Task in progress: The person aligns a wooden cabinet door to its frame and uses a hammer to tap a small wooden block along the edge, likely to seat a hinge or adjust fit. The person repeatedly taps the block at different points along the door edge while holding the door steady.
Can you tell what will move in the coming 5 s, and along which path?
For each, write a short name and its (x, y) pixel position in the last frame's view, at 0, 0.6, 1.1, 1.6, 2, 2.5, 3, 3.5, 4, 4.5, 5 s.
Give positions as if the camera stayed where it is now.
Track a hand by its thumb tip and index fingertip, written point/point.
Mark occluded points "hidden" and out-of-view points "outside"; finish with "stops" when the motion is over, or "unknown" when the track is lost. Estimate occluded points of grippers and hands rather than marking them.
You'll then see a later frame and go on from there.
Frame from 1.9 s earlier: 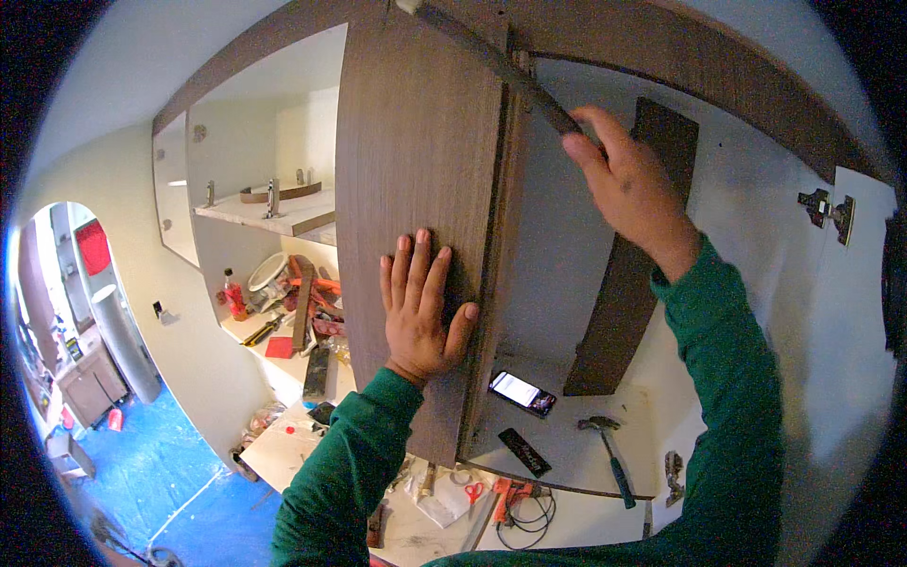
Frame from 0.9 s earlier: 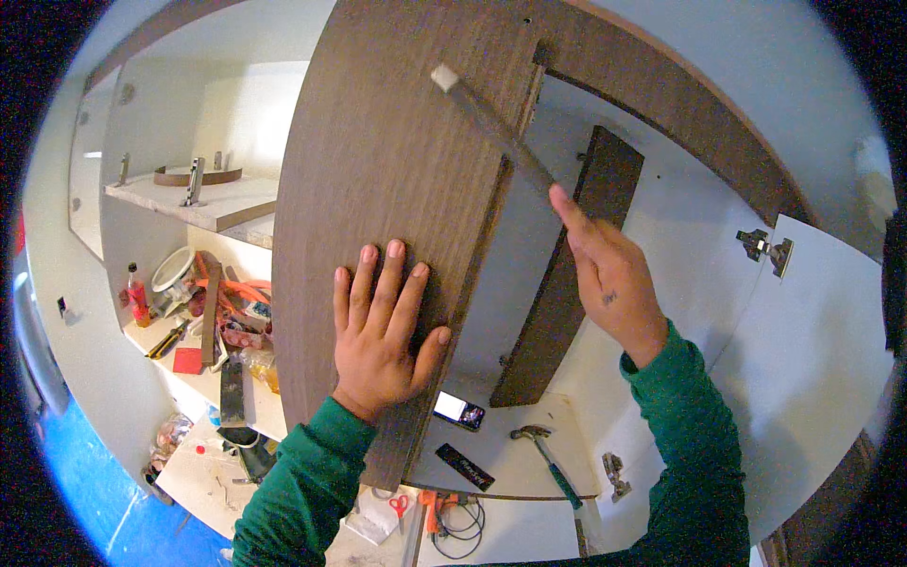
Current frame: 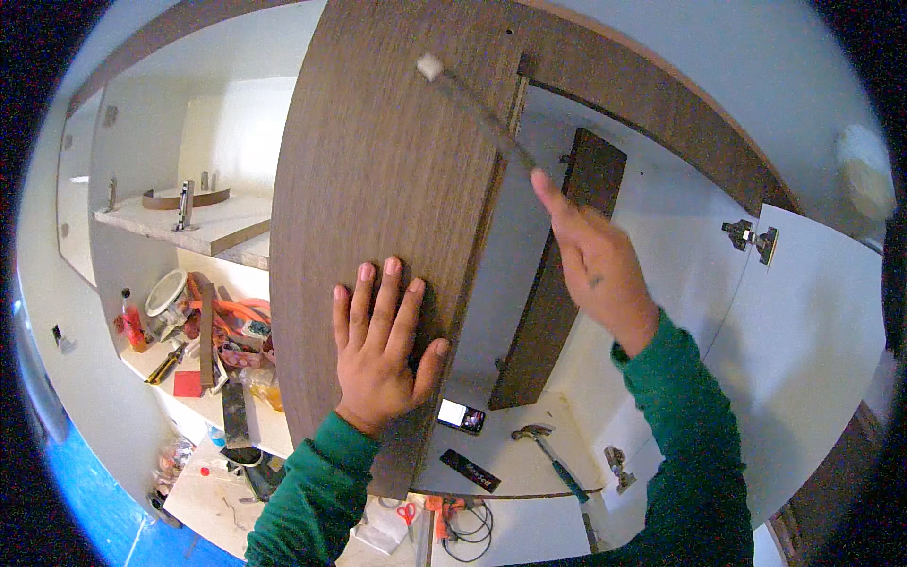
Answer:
long metal file with pale tip and black handle: (500, 136) (500, 175) (582, 127) (597, 385) (590, 405) (587, 195) (519, 160) (508, 86) (513, 92) (517, 112) (514, 130)
right hand: (568, 224)/(539, 176) (561, 250)/(537, 195) (594, 234)/(604, 178) (599, 432)/(573, 404) (586, 439)/(563, 430) (594, 274)/(606, 217) (568, 232)/(542, 176) (558, 164)/(526, 110) (556, 180)/(528, 124) (548, 160)/(527, 116) (549, 179)/(526, 136)

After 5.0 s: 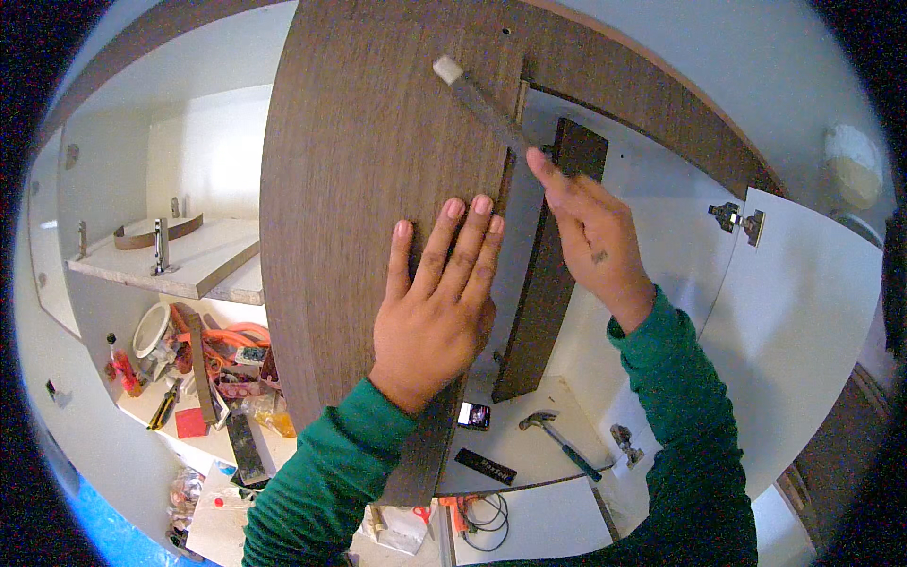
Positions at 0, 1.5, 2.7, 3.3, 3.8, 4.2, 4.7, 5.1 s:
long metal file with pale tip and black handle: (513, 136) (499, 107) (515, 264) (488, 254) (488, 203) (506, 260) (515, 242) (507, 265)
left hand: (476, 292)/(494, 220) (474, 288)/(463, 222) unknown
right hand: (551, 185)/(526, 142) (535, 185)/(514, 137) (559, 308)/(531, 269) (540, 288)/(506, 257) (544, 253)/(512, 218) (555, 290)/(521, 255) (561, 280)/(530, 245) (555, 290)/(519, 257)

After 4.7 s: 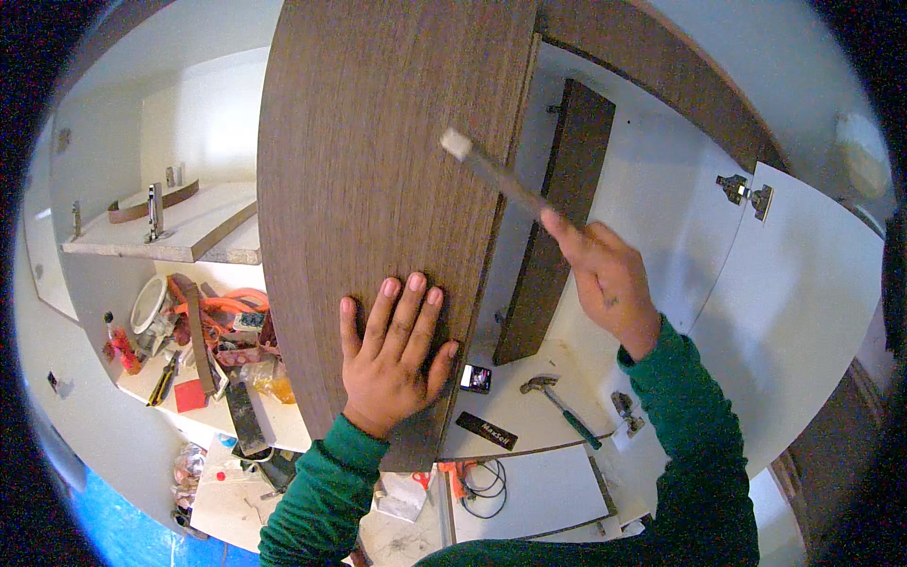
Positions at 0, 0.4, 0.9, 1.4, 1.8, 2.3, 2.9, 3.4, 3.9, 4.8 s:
long metal file with pale tip and black handle: (524, 196) (516, 218) (583, 183) (569, 422) (562, 403) (536, 418) (434, 522) (422, 531) (489, 542) (491, 527)
left hand: (446, 342)/(432, 291) (445, 343)/(432, 291) (439, 342)/(423, 287) (510, 125)/(512, 41) (442, 291)/(439, 228) (401, 535)/(401, 539) (434, 560)/(421, 523) outside outside outside
right hand: (571, 237)/(540, 199) (564, 246)/(529, 210) (611, 266)/(608, 220) (567, 433)/(558, 421) (566, 425)/(543, 409) (548, 447)/(520, 449) (464, 534)/(464, 535) (465, 537)/(462, 536) (516, 550)/(523, 540) (512, 543)/(522, 539)

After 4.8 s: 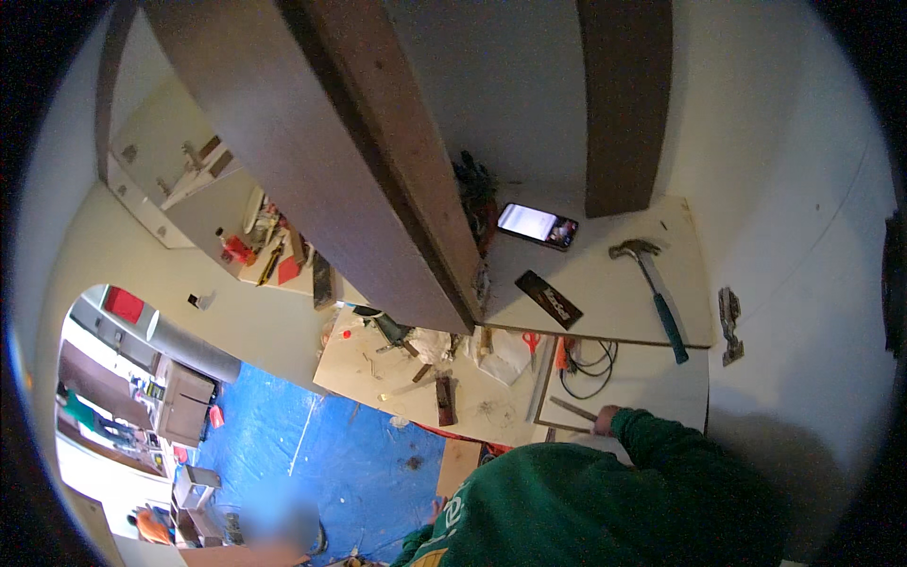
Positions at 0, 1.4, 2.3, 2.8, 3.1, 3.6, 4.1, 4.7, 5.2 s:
long metal file with pale tip and black handle: (578, 411) (591, 412) hidden hidden hidden hidden hidden (576, 408) (527, 411)
left hand: (459, 496)/(452, 500) (465, 519)/(472, 528) (471, 492)/(496, 477) (451, 483)/(463, 468) (431, 470)/(418, 455) (394, 457)/(405, 447) outside/(388, 512) (317, 246)/(265, 121) (359, 63)/(301, 8)
right hand: (591, 436)/(603, 434) (605, 432)/(615, 429) (537, 413)/(548, 410) (529, 413)/(540, 409) (531, 413)/(542, 407) (549, 413)/(560, 406) (600, 424)/(609, 416) (588, 428)/(596, 423) (544, 431)/(547, 429)

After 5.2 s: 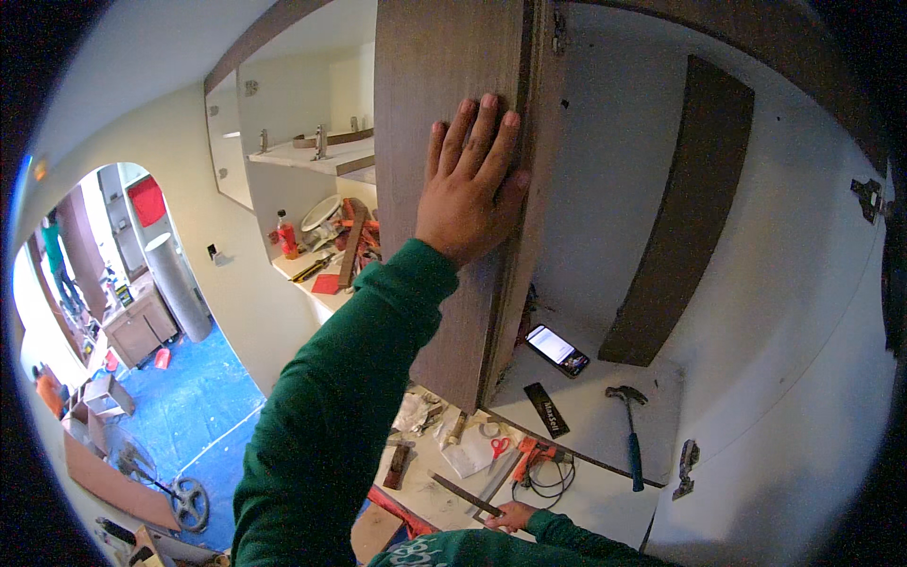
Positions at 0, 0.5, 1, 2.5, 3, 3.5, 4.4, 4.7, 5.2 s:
long metal file with pale tip and black handle: (476, 502) (543, 411) (625, 120) (541, 55) (527, 36) (520, 15) (525, 14) (541, 172) (541, 83)
left hand: (521, 178)/(510, 114) (546, 121)/(526, 50) (470, 101)/(432, 45) (472, 111)/(431, 41) (468, 111)/(429, 41) unknown
right hand: (486, 524)/(487, 524) (514, 468)/(507, 457) (650, 230)/(648, 164) (626, 145)/(577, 92) (614, 127)/(562, 68) (611, 111)/(553, 54) (608, 106)/(560, 61) (598, 248)/(555, 196) (601, 175)/(569, 132)

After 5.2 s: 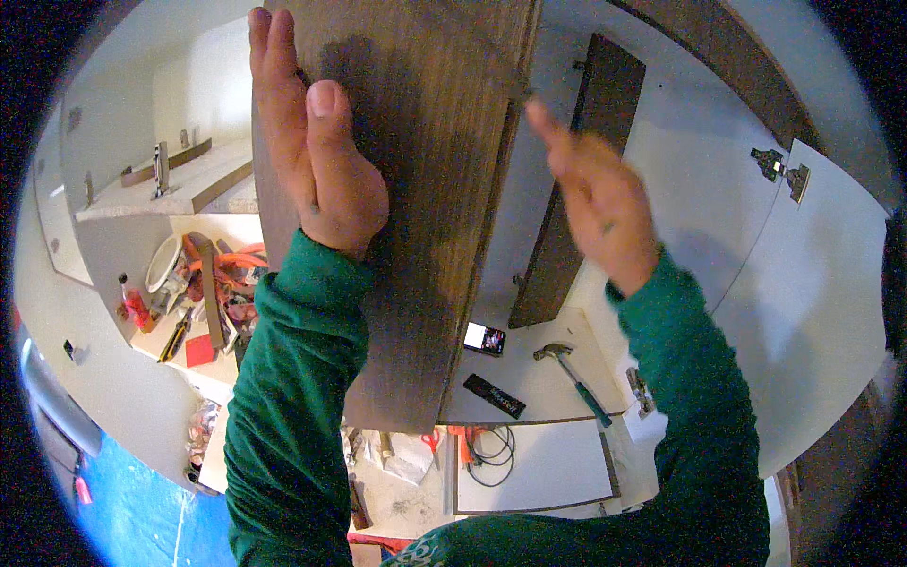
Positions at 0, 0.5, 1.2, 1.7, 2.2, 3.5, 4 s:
long metal file with pale tip and black handle: (499, 62) (507, 234) (488, 167) (500, 174) (493, 156) (485, 156) (490, 123)
left hand: (338, 88)/(291, 11) (413, 316)/(366, 267) unknown
right hand: (565, 167)/(536, 123) (550, 291)/(559, 284) (535, 227)/(552, 240) (551, 234)/(570, 248) (534, 221)/(557, 238) (523, 211)/(542, 233) (529, 193)/(552, 214)

